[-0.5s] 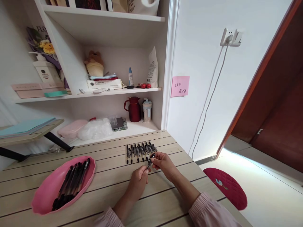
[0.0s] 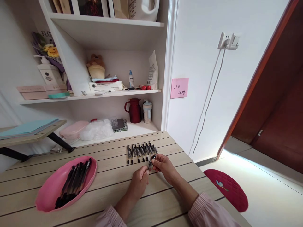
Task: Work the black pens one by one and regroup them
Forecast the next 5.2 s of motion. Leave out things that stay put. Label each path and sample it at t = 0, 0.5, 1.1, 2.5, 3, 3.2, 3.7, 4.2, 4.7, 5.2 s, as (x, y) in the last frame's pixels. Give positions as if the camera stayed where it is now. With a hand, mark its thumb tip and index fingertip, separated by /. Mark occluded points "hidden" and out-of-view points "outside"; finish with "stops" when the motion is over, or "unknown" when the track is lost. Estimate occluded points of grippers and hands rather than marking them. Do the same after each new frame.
black gel pen: (149, 166) (144, 163) (71, 173) hidden hidden hidden hidden hidden hidden hidden
black gel pen: (155, 150) (155, 150) (155, 150) (128, 165) (133, 164) (136, 164) (146, 167) stops
clear pen cap with black clip: (152, 160) (149, 157) (74, 166) hidden hidden hidden hidden hidden hidden hidden
left hand: (149, 171)/(153, 173) (142, 170)/(145, 166) (69, 178)/(72, 177) (130, 163)/(131, 162) (134, 163)/(137, 165) (136, 164)/(139, 167) (146, 172)/(148, 175) stops
right hand: (152, 161)/(153, 162) (154, 159)/(152, 162) (155, 158)/(153, 162) (143, 169)/(144, 170) (158, 155)/(157, 151) (161, 157)/(159, 153) (154, 153)/(155, 152) (151, 155)/(152, 154) (150, 157)/(151, 159) (151, 156)/(153, 160)

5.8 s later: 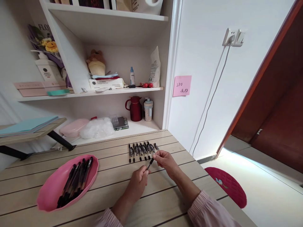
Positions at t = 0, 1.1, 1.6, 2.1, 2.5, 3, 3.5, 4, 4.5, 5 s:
black gel pen: (149, 165) (149, 165) (146, 164) (147, 164) (148, 164) (149, 165) (147, 161) (76, 166) hidden hidden
clear pen cap with black clip: (156, 147) (156, 147) (156, 147) (159, 146) (158, 149) (152, 157) (149, 155) (78, 158) hidden hidden
left hand: (149, 171)/(151, 176) (149, 171)/(151, 176) (147, 170)/(149, 173) (147, 170)/(150, 173) (149, 171)/(150, 177) (148, 171)/(151, 176) (145, 169)/(149, 171) (78, 172)/(80, 175) (86, 164)/(86, 162) (141, 175)/(145, 175)
right hand: (154, 155)/(156, 158) (154, 156)/(156, 159) (163, 146)/(163, 148) (161, 149)/(161, 149) (160, 147)/(159, 145) (151, 157)/(151, 155) (153, 156)/(151, 155) (157, 154)/(156, 158) (160, 154)/(159, 157) (156, 157)/(157, 157)

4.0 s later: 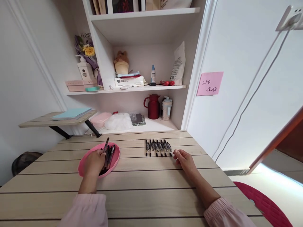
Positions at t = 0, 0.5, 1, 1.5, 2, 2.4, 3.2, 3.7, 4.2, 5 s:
black gel pen: (168, 148) (168, 148) (168, 148) (144, 154) (151, 155) (161, 159) (163, 159) stops
left hand: (106, 154)/(107, 156) (112, 148)/(112, 147) (159, 168)/(162, 169) (148, 155)/(148, 155) (153, 156)/(155, 160) (162, 165)/(163, 169) (163, 165)/(164, 171) stops
right hand: (175, 151)/(173, 155) (178, 152)/(177, 155) (173, 154)/(174, 155) (157, 163)/(157, 164) (174, 153)/(173, 149) (172, 149)/(171, 150) (170, 151)/(170, 151) stops

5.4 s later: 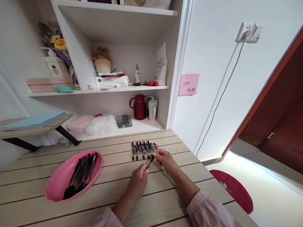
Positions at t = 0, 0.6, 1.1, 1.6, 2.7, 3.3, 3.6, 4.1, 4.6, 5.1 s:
black gel pen: (150, 163) (141, 156) (145, 158) (147, 162) (145, 159) (78, 164) hidden hidden hidden hidden
black gel pen: (150, 148) (150, 148) (150, 148) (150, 148) (150, 148) (150, 148) (150, 148) (150, 148) (150, 148) (128, 159)
clear pen cap with black clip: (155, 146) (155, 146) (162, 148) (157, 145) (148, 152) (81, 157) hidden hidden hidden hidden
left hand: (149, 169)/(152, 172) (143, 164)/(145, 166) (145, 166)/(147, 168) (147, 168)/(149, 172) (145, 168)/(147, 168) (74, 172)/(77, 175) (72, 171)/(74, 174) (136, 165)/(139, 162) (144, 166)/(147, 164) (130, 155)/(132, 156)
right hand: (154, 154)/(154, 154) (157, 141)/(157, 143) (165, 151)/(164, 150) (158, 144)/(157, 143) (152, 149)/(150, 155) (158, 150)/(156, 154) (158, 150)/(156, 155) (156, 153)/(155, 155) (155, 155)/(155, 156) (147, 157)/(148, 158)

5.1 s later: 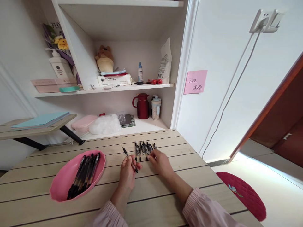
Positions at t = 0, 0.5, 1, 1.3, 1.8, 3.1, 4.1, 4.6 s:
black gel pen: (131, 160) (137, 159) (146, 162) stops
left hand: (133, 156)/(135, 157) (140, 160)/(142, 162) (148, 166)/(150, 169) (149, 167)/(152, 170) (149, 167)/(151, 171) stops
right hand: (150, 158)/(151, 160) (159, 154)/(159, 150) (156, 151)/(156, 151) (156, 150)/(156, 151) (153, 153)/(154, 155) (153, 155)/(154, 154) (153, 155)/(153, 155) (158, 147)/(157, 149)

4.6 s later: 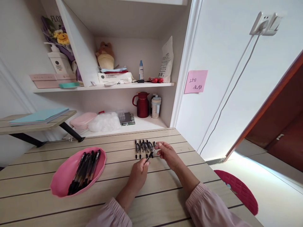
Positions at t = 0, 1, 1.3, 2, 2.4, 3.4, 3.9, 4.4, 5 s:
black gel pen: (148, 158) (148, 159) (149, 158) (149, 159) (149, 158) (84, 160) hidden hidden hidden
black gel pen: (149, 147) (149, 147) (149, 147) (149, 147) (149, 147) (149, 147) (149, 147) (144, 147) (133, 155)
clear pen cap with black clip: (154, 144) (159, 143) (156, 147) (153, 152) (153, 153) (88, 154) hidden hidden hidden
left hand: (149, 163)/(150, 168) (149, 163)/(151, 167) (150, 163)/(152, 167) (149, 164)/(152, 166) (149, 164)/(152, 166) (83, 167)/(86, 169) (108, 156)/(110, 153) (142, 155)/(142, 154) (137, 154)/(139, 154)
right hand: (159, 144)/(157, 146) (161, 143)/(161, 140) (155, 147)/(155, 146) (152, 152)/(152, 151) (151, 153)/(151, 151) (156, 153)/(155, 157) (154, 155)/(155, 158) (151, 156)/(150, 158) (154, 151)/(154, 146)

